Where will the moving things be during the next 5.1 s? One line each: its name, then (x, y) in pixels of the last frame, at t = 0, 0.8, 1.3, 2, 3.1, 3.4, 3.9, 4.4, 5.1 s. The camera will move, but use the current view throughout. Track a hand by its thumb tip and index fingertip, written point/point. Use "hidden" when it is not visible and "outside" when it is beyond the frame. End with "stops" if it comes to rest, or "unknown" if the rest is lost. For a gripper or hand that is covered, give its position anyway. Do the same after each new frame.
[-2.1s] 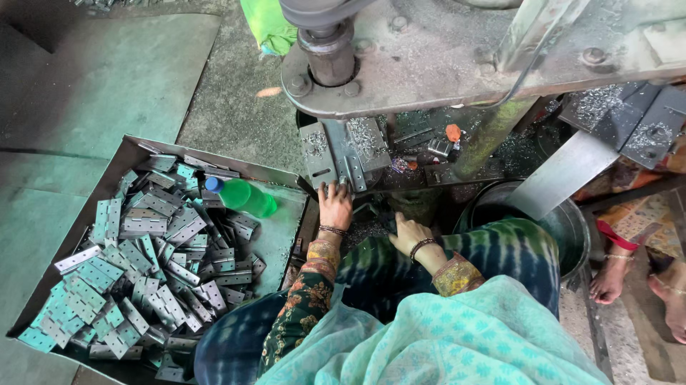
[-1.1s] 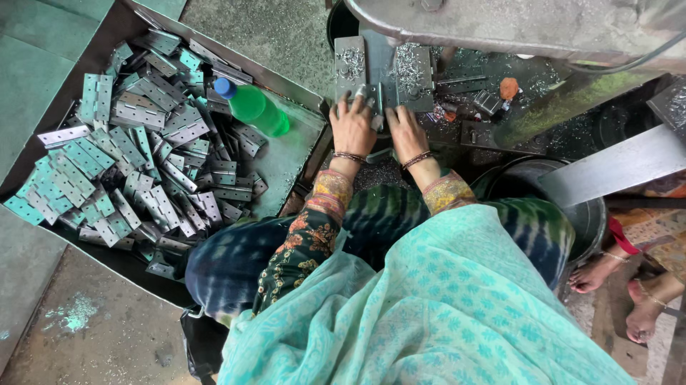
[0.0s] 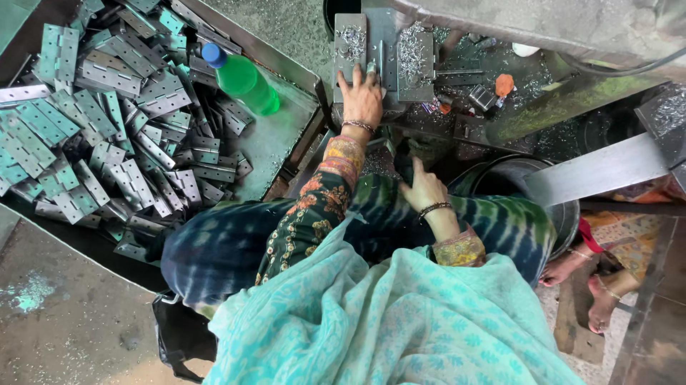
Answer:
steel butt hinge: (382, 62) (381, 43) (381, 32) (375, 35) (375, 35) (375, 35) (375, 35) (375, 35) hidden
steel butt hinge: hidden hidden hidden hidden (292, 133) (370, 100) (376, 79) (377, 68) (374, 58)
bent metal lever with black grip: (404, 167) (401, 179) (399, 183) (400, 175) (395, 170) (398, 173) (399, 172) (398, 185) (395, 182)
left hand: (378, 93)/(375, 88) (374, 73)/(374, 63) (375, 63)/(376, 53) (281, 146)/(253, 139) (300, 151)/(269, 149) (361, 120)/(332, 102) (383, 104)/(370, 97) (376, 96)/(372, 98) (367, 87)/(369, 80)
right hand: (402, 189)/(417, 160) (397, 187)/(414, 165) (394, 196)/(411, 169) (397, 191)/(412, 163) (393, 187)/(409, 162) (395, 189)/(412, 161) (395, 188)/(413, 166) (391, 192)/(409, 165) (389, 192)/(405, 167)

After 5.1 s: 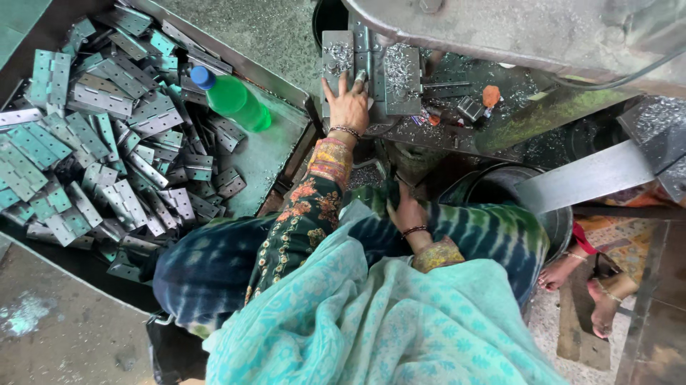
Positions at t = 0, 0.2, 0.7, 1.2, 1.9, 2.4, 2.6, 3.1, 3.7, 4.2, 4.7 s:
steel butt hinge: (369, 73) (372, 76) (369, 63) (370, 63) (371, 103) (395, 119) (393, 112) (379, 102) (366, 100) (367, 90) (368, 75)
bent metal lever with black grip: (392, 192) (398, 189) (393, 193) (393, 196) (400, 174) (404, 169) (404, 169) (398, 175) (390, 182) (392, 190) (395, 195)
left hand: (363, 100)/(365, 94) (360, 99)/(365, 88) (362, 89)/(363, 79) (361, 75)/(361, 67) (368, 135)/(365, 112) (371, 122)/(370, 113) (366, 116)/(369, 107) (366, 125)/(360, 113) (359, 124)/(359, 116) (360, 117)/(361, 105) (364, 106)/(361, 97)
right hand: (387, 202)/(401, 178) (393, 202)/(409, 173) (387, 205)/(402, 179) (388, 205)/(401, 182) (392, 190)/(407, 171) (405, 139)/(415, 120) (411, 125)/(418, 115) (381, 131)/(377, 120) (388, 203)/(399, 168) (387, 204)/(405, 171) (389, 212)/(404, 183)

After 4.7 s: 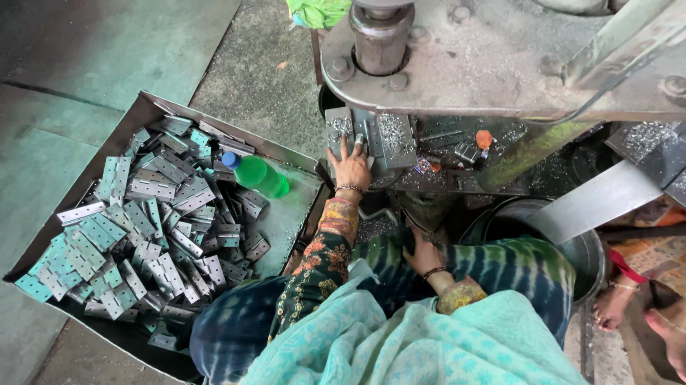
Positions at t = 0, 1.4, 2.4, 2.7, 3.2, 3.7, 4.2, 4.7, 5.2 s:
steel butt hinge: hidden hidden hidden hidden hidden hidden (285, 214) (342, 173) (374, 166)
bent metal lever with black grip: (407, 238) (407, 234) (408, 228) (399, 231) (405, 226) (404, 218) (403, 219) (402, 221) (404, 226)
left hand: (366, 163)/(363, 156) (365, 140)/(365, 129) (350, 181)/(349, 171) (298, 225)/(289, 216) (276, 222)/(271, 213) (268, 221)/(268, 215) (294, 225)/(298, 204) (334, 202)/(338, 180) (374, 200)/(378, 188)
right hand: (404, 256)/(414, 227) (406, 249)/(417, 221) (409, 246)/(419, 218) (399, 248)/(408, 222) (404, 241)/(413, 213) (403, 238)/(414, 209) (407, 240)/(415, 215) stops

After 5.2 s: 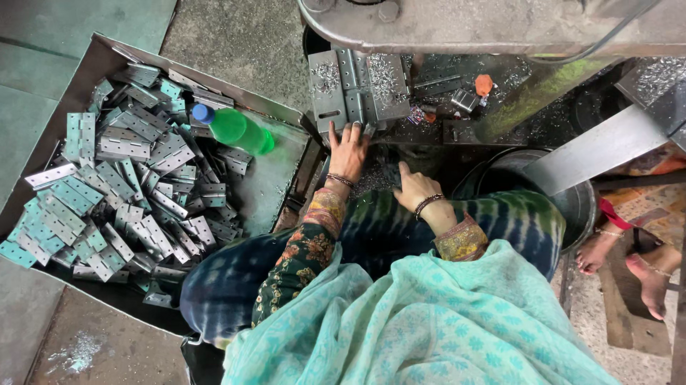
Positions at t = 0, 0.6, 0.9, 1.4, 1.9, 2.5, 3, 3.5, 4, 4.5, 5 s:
steel butt hinge: (360, 109) (358, 100) (361, 99) (360, 79) (357, 75) (352, 69) (365, 104) (366, 130) (386, 117) (351, 109) (351, 97)
bent metal lever with black grip: (394, 174) (395, 183) (402, 196) (402, 187) (401, 193) (401, 193) (405, 180) (409, 167) (403, 186) (399, 192) (396, 197)
left hand: (361, 148)/(366, 134) (359, 126)/(354, 118) (355, 126)/(357, 115) (356, 115)/(357, 105) (350, 101)/(352, 91) (349, 88)/(350, 78) (368, 132)/(360, 115) (371, 144)/(372, 129) (351, 135)/(339, 116) (355, 131)/(351, 118) (355, 123)/(351, 116)
right hand: (396, 192)/(404, 162) (399, 199)/(406, 166) (401, 207)/(412, 175) (401, 205)/(413, 174) (397, 207)/(409, 179) (398, 206)/(408, 177) (405, 199)/(416, 166) (405, 176)/(417, 158) (401, 135)/(407, 122) (370, 155)/(360, 127) (394, 209)/(401, 178)

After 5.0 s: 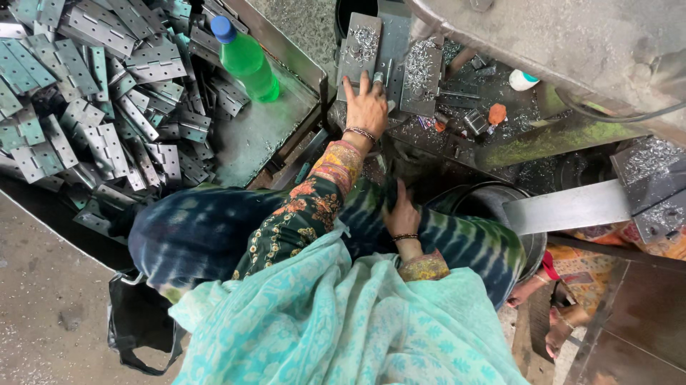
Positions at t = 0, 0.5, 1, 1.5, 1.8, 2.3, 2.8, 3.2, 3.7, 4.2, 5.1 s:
steel butt hinge: (388, 79) (390, 75) (389, 78) (398, 73) (398, 65) (400, 67) (395, 55) (401, 55) (404, 46) stops
bent metal lever with black grip: (390, 192) (394, 188) (399, 176) (403, 184) (397, 187) (397, 191) (399, 186) (401, 185) (398, 188) (396, 183) (402, 173)
left hand: (383, 106)/(380, 98) (385, 98)/(381, 89) (382, 108)/(381, 95) (386, 98)/(387, 82) (390, 88)/(388, 76) (385, 98)/(389, 83) (388, 81)/(387, 70) (388, 91)/(387, 80) (395, 80)/(393, 67) (278, 125)/(262, 115) (198, 126)/(182, 149)
right hand: (383, 204)/(402, 176) (385, 194)/(406, 171) (393, 189)/(413, 174) (394, 191)/(416, 176) (388, 192)/(408, 176) (389, 196)/(411, 177) (392, 196)/(410, 177) (394, 193)/(414, 173) (393, 193)/(411, 176) (387, 195)/(406, 174) (395, 187)/(415, 166)

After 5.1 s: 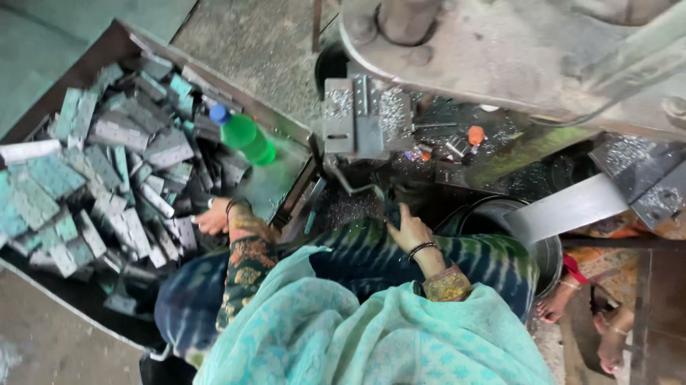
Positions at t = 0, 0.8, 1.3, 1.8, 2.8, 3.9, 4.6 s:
steel butt hinge: hidden (248, 202) (326, 171) (376, 148) (376, 135) (376, 116) (379, 101)
bent metal lever with black grip: (392, 212) (397, 210) (396, 212) (397, 224) (398, 231) (400, 221) (401, 228)
left hand: (203, 203)/(190, 226) (270, 187)/(241, 180) (331, 190)/(304, 173) (371, 172)/(365, 157) (372, 163)/(370, 157) (364, 139)/(371, 130) (372, 122)/(374, 113)
right hand: (388, 225)/(404, 203) (395, 229)/(408, 208) (394, 231)/(409, 209) (395, 239)/(409, 212) (393, 237)/(409, 218) (397, 231)/(411, 213) (395, 234)/(410, 212)

